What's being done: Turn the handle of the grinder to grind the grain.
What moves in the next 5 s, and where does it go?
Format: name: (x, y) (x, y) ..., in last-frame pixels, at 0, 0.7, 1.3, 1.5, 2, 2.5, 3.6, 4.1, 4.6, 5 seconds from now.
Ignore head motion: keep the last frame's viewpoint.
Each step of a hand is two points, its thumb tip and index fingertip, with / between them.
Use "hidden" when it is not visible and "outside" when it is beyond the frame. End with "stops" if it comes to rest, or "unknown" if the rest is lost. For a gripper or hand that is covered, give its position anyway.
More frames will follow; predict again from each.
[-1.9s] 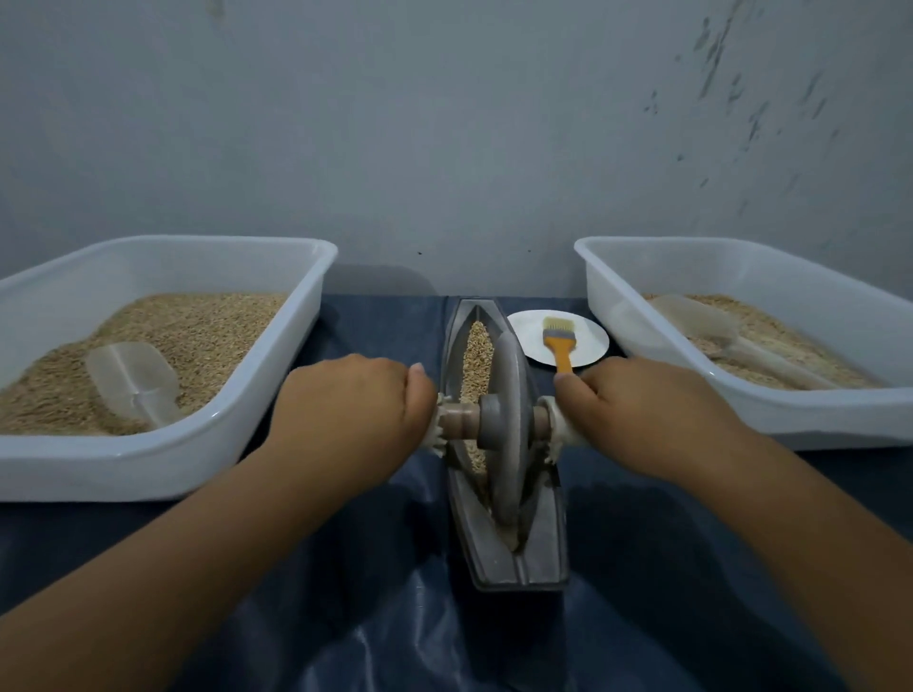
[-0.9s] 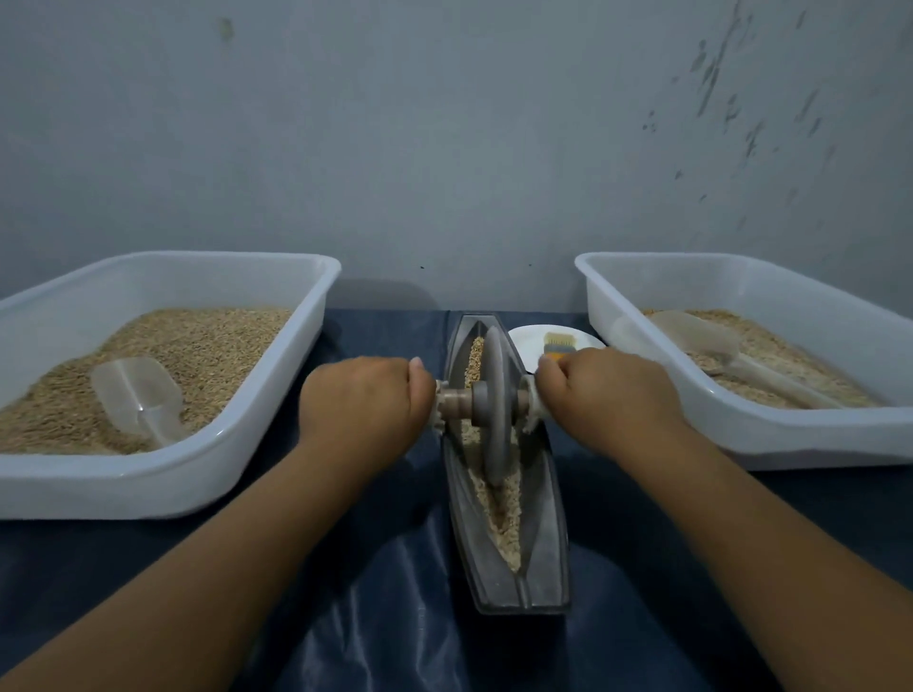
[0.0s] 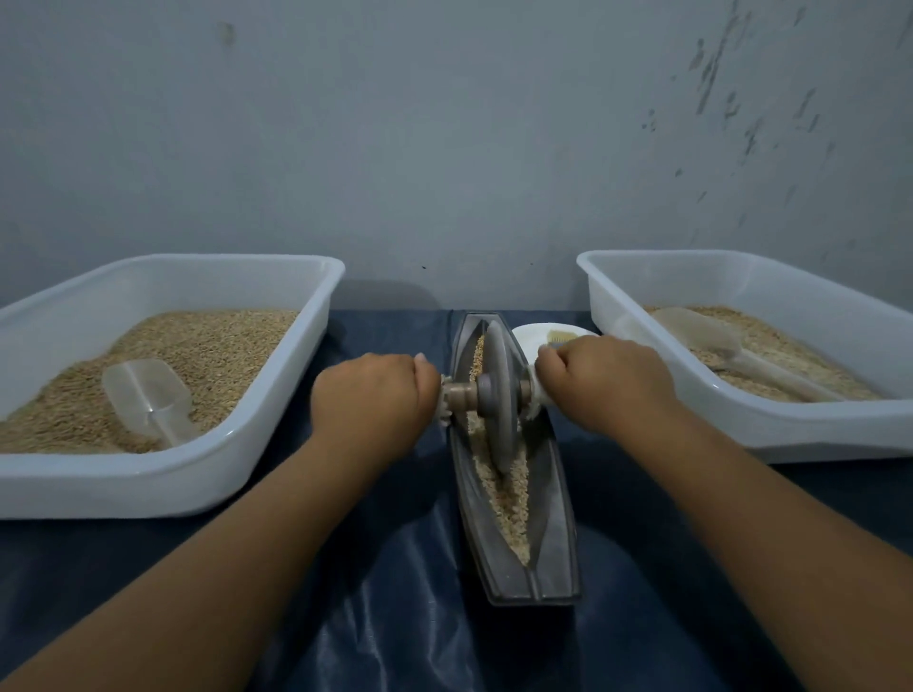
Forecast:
metal grinding wheel with axle handles: (501, 395) (516, 435) (511, 425) (520, 447) (492, 353) (505, 411) (496, 354) (518, 428) (489, 355) (507, 426)
left hand: (407, 370)/(399, 380) (428, 387)/(394, 420) (406, 403)/(403, 390) (429, 426)/(400, 416) (416, 323)/(409, 332) (418, 358)/(399, 391) (421, 300)/(416, 337) (434, 378)/(403, 410) (401, 344)/(408, 313) (406, 395)/(405, 385)
right hand: (552, 341)/(568, 385) (570, 381)/(604, 425) (559, 378)/(594, 418) (571, 387)/(626, 447) (538, 310)/(557, 353) (559, 355)/(581, 405) (541, 313)/(552, 354) (565, 379)/(592, 431) (533, 303)/(556, 347) (559, 379)/(598, 419)

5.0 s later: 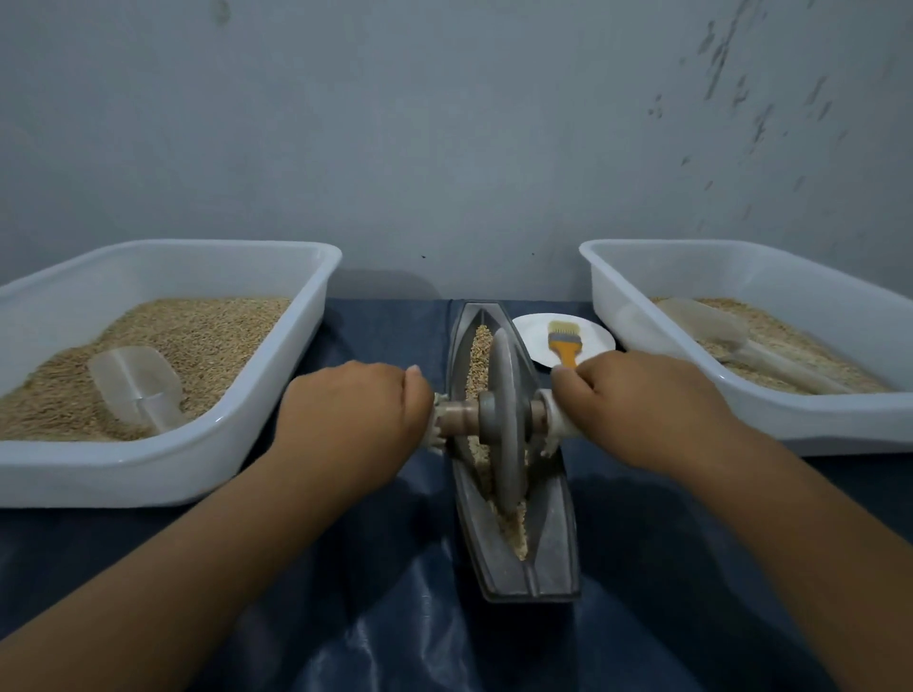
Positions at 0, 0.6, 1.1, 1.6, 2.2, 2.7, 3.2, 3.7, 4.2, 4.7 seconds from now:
metal grinding wheel with axle handles: (506, 417) (493, 343) (517, 430) (504, 355) (498, 378) (500, 392) (497, 353) (517, 427) (497, 353) (512, 424)
left hand: (402, 384)/(402, 374) (404, 328)/(414, 293) (411, 396)/(404, 389) (398, 342)/(413, 313) (400, 364)/(413, 329) (405, 392)/(416, 358) (413, 331)/(414, 320) (437, 391)/(405, 414) (409, 340)/(411, 315) (426, 375)/(401, 404)
right hand: (560, 369)/(600, 410) (540, 298)/(556, 341) (571, 375)/(613, 418) (561, 334)/(572, 348) (544, 333)/(573, 370) (548, 347)/(572, 384) (545, 310)/(560, 353) (586, 391)/(594, 383) (545, 318)/(561, 350) (566, 378)/(582, 386)

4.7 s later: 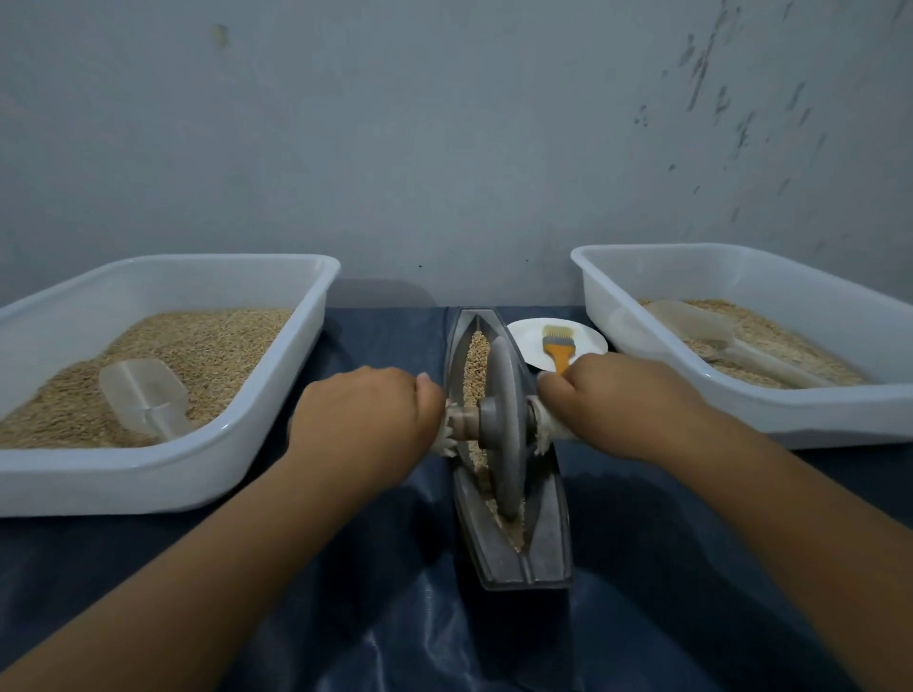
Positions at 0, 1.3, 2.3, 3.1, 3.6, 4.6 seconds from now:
metal grinding wheel with axle handles: (506, 424) (487, 357) (498, 375) (482, 366) (505, 406) (500, 378)
left hand: (423, 379)/(400, 408) (401, 355)/(406, 335) (403, 368)/(413, 344) (397, 379)/(398, 358) (393, 397)/(403, 376) (401, 367)/(409, 343)
right hand: (558, 379)/(573, 387) (530, 314)/(551, 353) (553, 357)/(553, 359) (519, 317)/(544, 352) (549, 366)/(574, 380) (536, 343)/(553, 375)

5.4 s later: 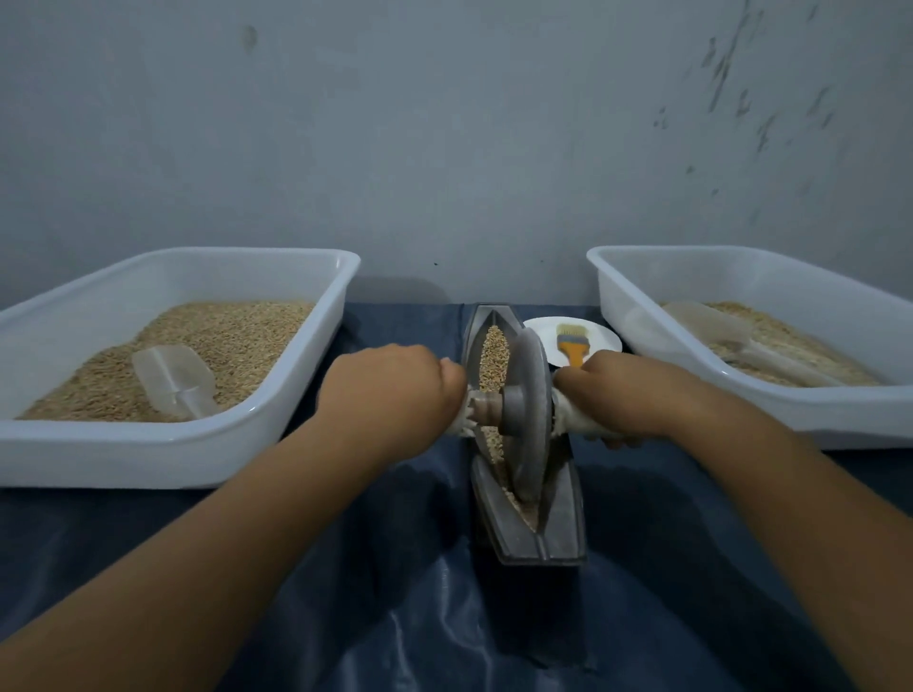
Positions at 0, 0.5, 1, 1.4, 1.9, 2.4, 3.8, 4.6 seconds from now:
metal grinding wheel with axle handles: (528, 411) (514, 377) (514, 384) (515, 363) (509, 384) (518, 371) (508, 382) (527, 417)
left hand: (417, 394)/(421, 377) (412, 372)/(433, 342) (410, 387)/(419, 366) (420, 354)/(434, 329) (413, 385)/(421, 365) (434, 357)/(437, 349) (410, 385)/(417, 367) (412, 400)/(420, 385)
right hand: (565, 381)/(586, 418) (568, 344)/(578, 366) (554, 339)/(576, 374) (549, 336)/(567, 367) (547, 328)/(573, 371) (555, 346)/(574, 370) (547, 327)/(575, 367) (584, 381)/(602, 378)

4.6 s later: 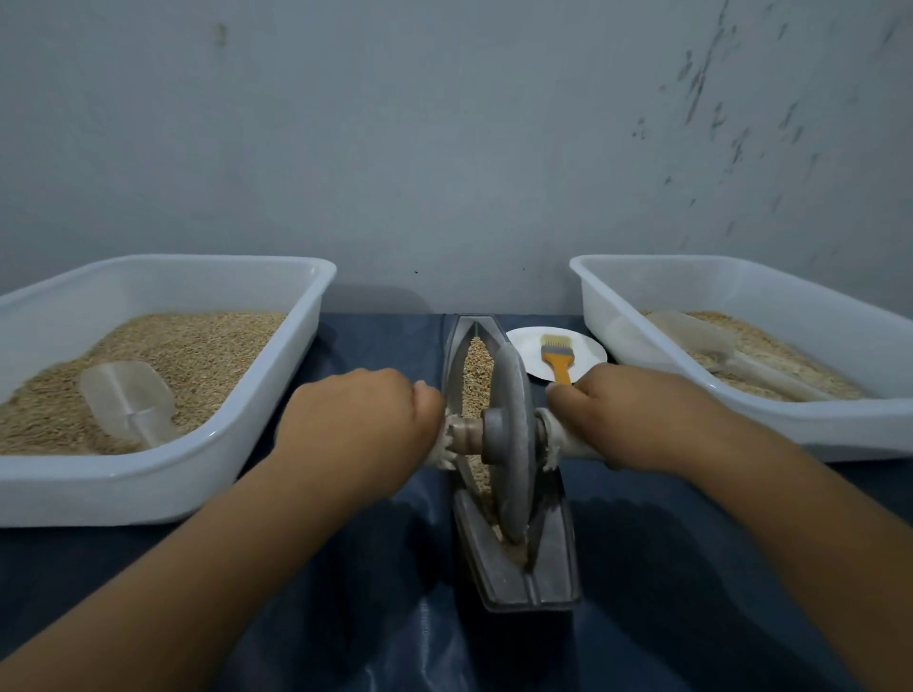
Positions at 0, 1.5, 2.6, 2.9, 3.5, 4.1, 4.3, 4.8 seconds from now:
metal grinding wheel with axle handles: (512, 437) (495, 382) (509, 426) (502, 412) (510, 438) (493, 372) (503, 417) (493, 364)
left hand: (389, 420)/(398, 403) (395, 385)/(406, 362) (418, 394)/(404, 396) (431, 365)/(398, 402) (431, 407)/(398, 427) (401, 367)/(411, 344) (417, 386)/(413, 384) (417, 332)/(413, 331)
right hand: (570, 396)/(589, 393) (546, 351)/(559, 377) (569, 397)/(582, 395) (555, 364)/(574, 396) (560, 388)/(586, 431) (540, 331)/(552, 369) (553, 366)/(571, 408) (540, 327)/(551, 362)

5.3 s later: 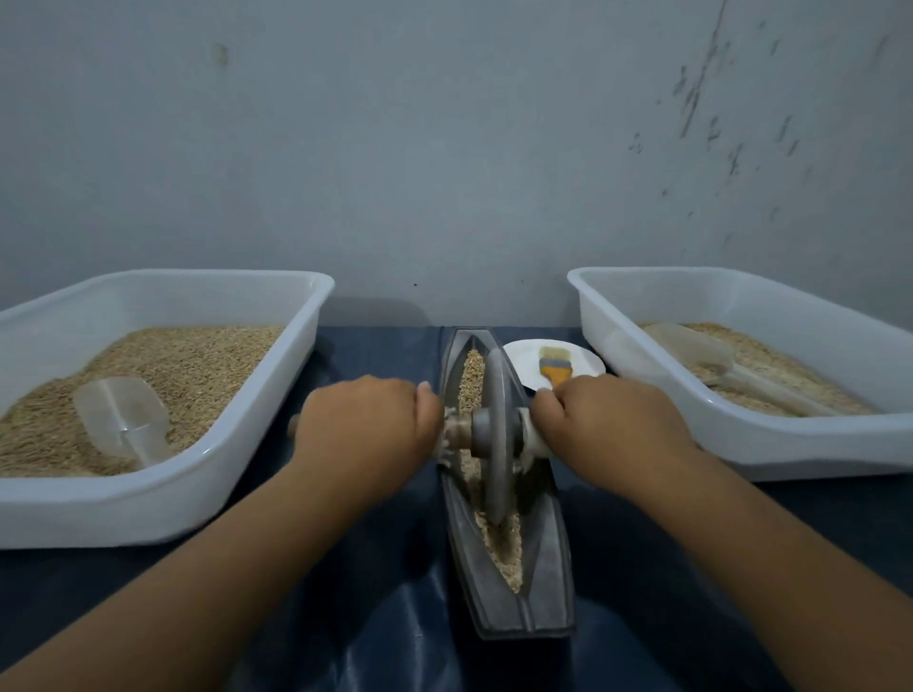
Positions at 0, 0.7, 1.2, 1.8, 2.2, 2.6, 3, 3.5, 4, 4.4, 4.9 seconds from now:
metal grinding wheel with axle handles: (498, 432) (476, 370) (506, 446) (493, 389) (510, 440) (483, 381) (509, 453) (492, 382) (513, 453) (482, 378) (506, 451)
left hand: (423, 376)/(397, 418) (402, 342)/(402, 352) (435, 394)/(392, 429) (424, 355)/(412, 367) (436, 378)/(398, 416) (404, 365)/(403, 350) (389, 444)/(396, 433) (415, 350)/(410, 349) (396, 439)/(403, 422) (387, 384)/(395, 350) (384, 438)/(388, 417)
right hand: (550, 388)/(575, 425) (516, 323)/(538, 363) (567, 421)/(579, 394) (530, 350)/(547, 396) (565, 420)/(555, 398) (522, 333)/(540, 376) (569, 416)/(559, 405) (534, 339)/(553, 388) (552, 398)/(589, 439) (522, 328)/(551, 372) (551, 388)/(581, 421)

